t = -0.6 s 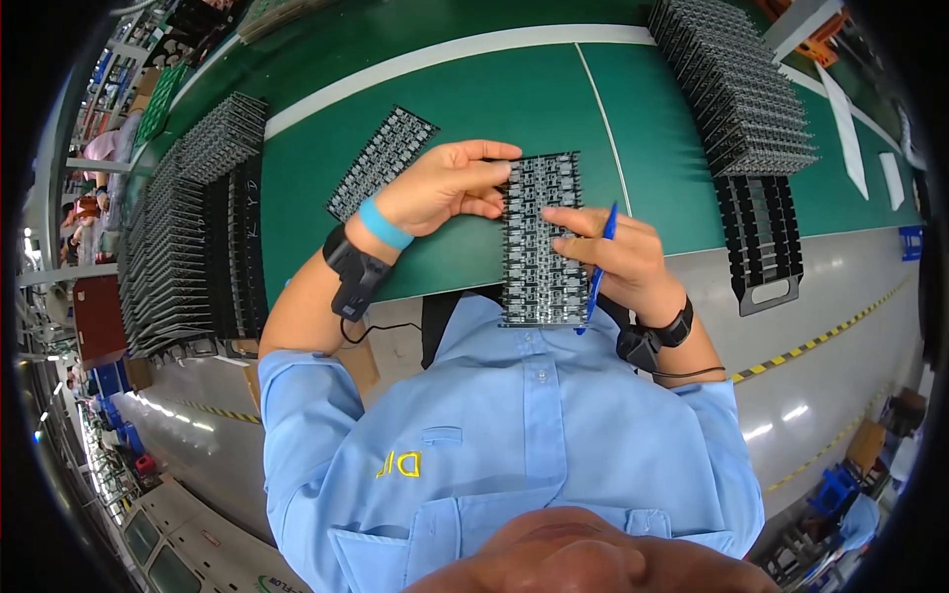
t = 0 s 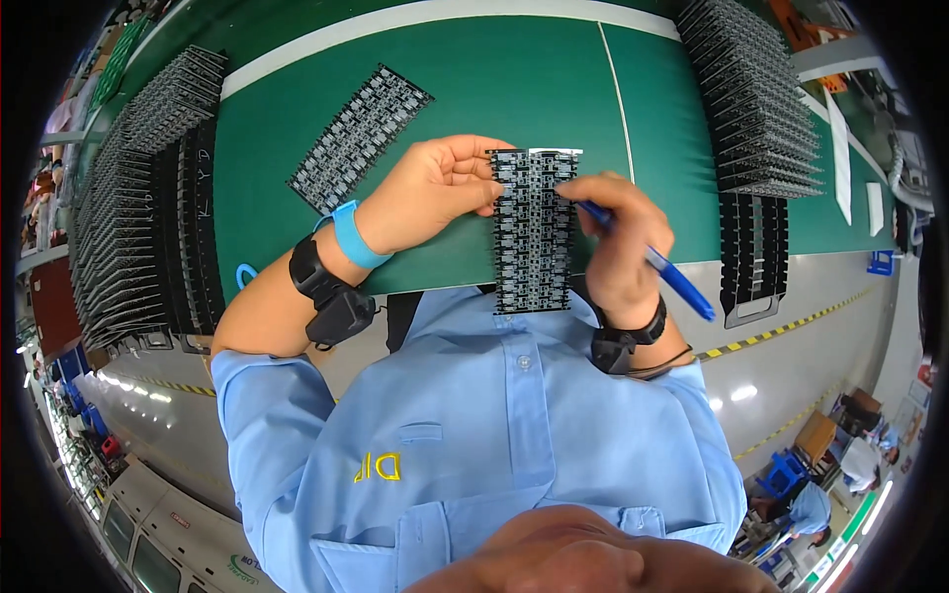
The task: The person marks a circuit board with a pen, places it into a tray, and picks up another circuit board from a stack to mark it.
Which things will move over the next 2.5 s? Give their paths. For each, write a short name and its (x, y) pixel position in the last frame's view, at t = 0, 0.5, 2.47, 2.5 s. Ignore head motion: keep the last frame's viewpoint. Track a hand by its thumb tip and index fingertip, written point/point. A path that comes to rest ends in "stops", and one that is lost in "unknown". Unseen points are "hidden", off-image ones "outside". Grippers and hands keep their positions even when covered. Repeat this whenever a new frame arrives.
blue marker pen: (649, 258) (583, 213) (575, 222) (575, 223)
right hand: (574, 201)/(575, 181) (528, 178)/(551, 171) (521, 180)/(550, 193) (521, 180)/(550, 193)

